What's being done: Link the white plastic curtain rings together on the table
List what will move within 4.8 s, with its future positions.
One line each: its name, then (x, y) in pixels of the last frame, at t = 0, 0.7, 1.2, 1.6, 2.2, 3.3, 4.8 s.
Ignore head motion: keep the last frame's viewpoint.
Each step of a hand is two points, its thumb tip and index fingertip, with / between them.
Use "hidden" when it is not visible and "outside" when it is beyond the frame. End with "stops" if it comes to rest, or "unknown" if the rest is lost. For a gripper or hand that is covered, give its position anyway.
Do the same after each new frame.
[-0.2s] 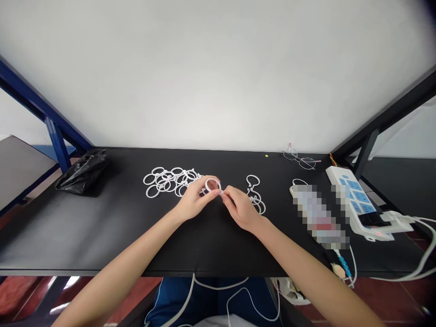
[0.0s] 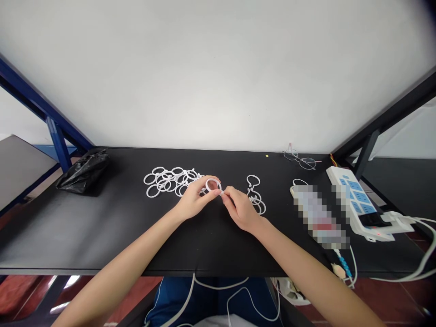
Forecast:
white plastic curtain ring: (253, 181) (253, 181) (253, 181) (253, 181) (253, 181) (240, 184) (224, 187)
right hand: (224, 195)/(226, 204) (225, 195)/(225, 203) (225, 194)/(224, 202) (225, 194)/(223, 202) (228, 188)/(226, 192) (239, 188)/(235, 182) (224, 193)/(229, 192)

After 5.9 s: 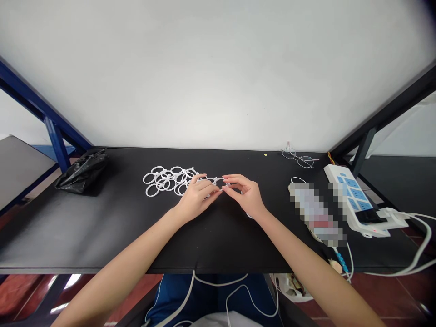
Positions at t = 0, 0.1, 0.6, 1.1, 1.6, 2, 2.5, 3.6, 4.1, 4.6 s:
white plastic curtain ring: (219, 183) (219, 183) (218, 184) (215, 186) (210, 189) stops
left hand: (218, 191)/(220, 192) (218, 191)/(219, 193) (218, 190)/(218, 193) (219, 192)/(217, 179) (216, 190)/(214, 188) (211, 193)/(211, 196) (210, 191)/(211, 196) (218, 191)/(214, 190) (221, 196)/(213, 187) (215, 191)/(213, 182)
right hand: (224, 188)/(223, 184) (225, 187)/(225, 184) (224, 186)/(227, 189) (224, 187)/(224, 188) (221, 192)/(218, 194) (218, 198)/(224, 207) (218, 199)/(220, 207) (220, 195)/(222, 202) (230, 183)/(245, 195) (233, 182)/(233, 188)

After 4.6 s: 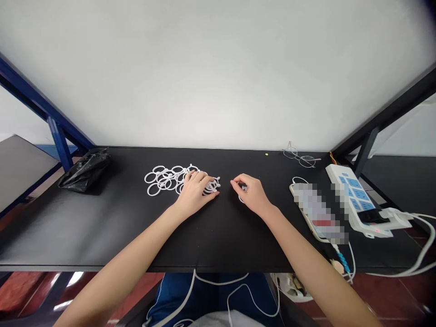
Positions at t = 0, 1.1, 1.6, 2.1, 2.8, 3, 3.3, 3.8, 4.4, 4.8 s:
white plastic curtain ring: hidden (239, 186) (238, 186) (237, 182) (232, 181) (232, 180) (228, 187) (225, 187) (223, 188) (220, 187)
left hand: (216, 190)/(214, 182) (216, 193)/(216, 184) (217, 193)/(216, 184) (218, 192)/(216, 183) (225, 199)/(222, 183) (227, 199)/(224, 187) (225, 197)/(225, 192) (224, 197)/(225, 199) (221, 196)/(224, 201) (221, 191)/(221, 189)
right hand: (234, 181)/(234, 187) (236, 185)/(234, 182) (239, 182)/(233, 180) (240, 178)/(237, 174) (234, 178)/(238, 176) (235, 177)/(237, 169) (229, 183)/(227, 179) (226, 187)/(224, 185) (227, 183)/(230, 180) (226, 184)/(230, 180)

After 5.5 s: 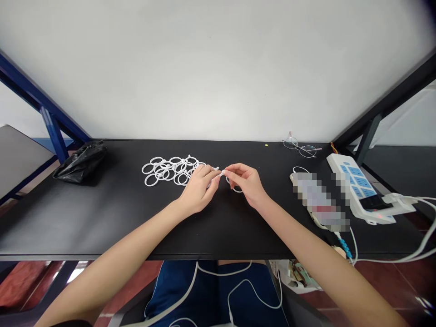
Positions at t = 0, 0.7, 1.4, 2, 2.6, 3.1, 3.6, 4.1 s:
white plastic curtain ring: (217, 175) (217, 174) (210, 178) (210, 179) (207, 175) (207, 179) (207, 179) hidden
white plastic curtain ring: (237, 186) (237, 186) (237, 186) (237, 186) (237, 186) (229, 185) (221, 185) (221, 184)
left hand: (218, 177)/(225, 176) (222, 179)/(220, 166) (217, 174)/(217, 180) (216, 172)/(215, 185) (219, 181)/(211, 175) (217, 189)/(210, 177) (216, 189)/(209, 176) (223, 193)/(220, 190)
right hand: (224, 173)/(226, 171) (227, 172)/(225, 169) (223, 183)/(223, 193) (222, 185)/(220, 196) (234, 168)/(236, 174) (230, 176)/(231, 176) (231, 175)/(232, 171) (230, 175)/(232, 169)

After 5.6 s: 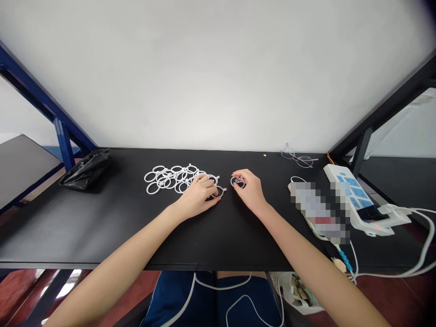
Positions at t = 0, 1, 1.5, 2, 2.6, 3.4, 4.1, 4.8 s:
white plastic curtain ring: (236, 182) (238, 184) (230, 184) (229, 185) (241, 201) (223, 184) stops
white plastic curtain ring: (239, 183) (236, 175) (234, 176) (236, 174) (236, 184) (236, 198) stops
left hand: (220, 197)/(216, 199) (219, 197)/(215, 199) (223, 198)/(227, 184) (228, 207)/(229, 196) (237, 227)/(241, 214) (228, 195)/(225, 180) stops
right hand: (237, 183)/(231, 178) (240, 171)/(239, 170) (237, 172)/(237, 171) (240, 171)/(240, 170) (245, 168)/(244, 166) (229, 180)/(227, 171) (229, 181)/(228, 180) (227, 182)/(230, 182)

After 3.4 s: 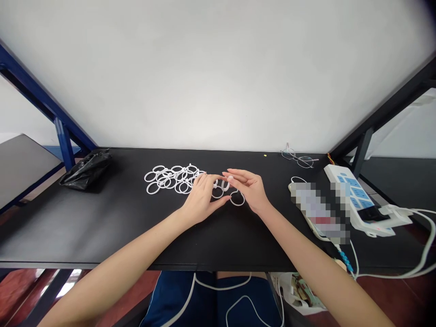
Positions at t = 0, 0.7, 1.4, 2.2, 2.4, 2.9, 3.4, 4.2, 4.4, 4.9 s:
white plastic curtain ring: (224, 184) (223, 185) (223, 186) (217, 187) (217, 189) (218, 194) stops
white plastic curtain ring: (237, 198) (237, 198) (237, 198) (237, 198) (236, 188) (234, 186) (229, 180) (223, 183) (221, 184) (218, 185)
left hand: (228, 196)/(226, 180) (228, 194)/(227, 179) (227, 195)/(226, 182) (221, 191)/(220, 180) (220, 192)/(219, 180) (221, 193)/(219, 182) (222, 191)/(223, 180) (223, 191)/(218, 188) (225, 192)/(217, 190) (223, 187)/(215, 189)
right hand: (230, 180)/(227, 171) (229, 181)/(229, 180) (228, 182)/(230, 182) (229, 184)/(228, 185) (228, 186)/(227, 186) (233, 187)/(227, 185) (230, 182)/(227, 185) (235, 177)/(230, 178) (234, 182)/(226, 180) (227, 185)/(223, 184)

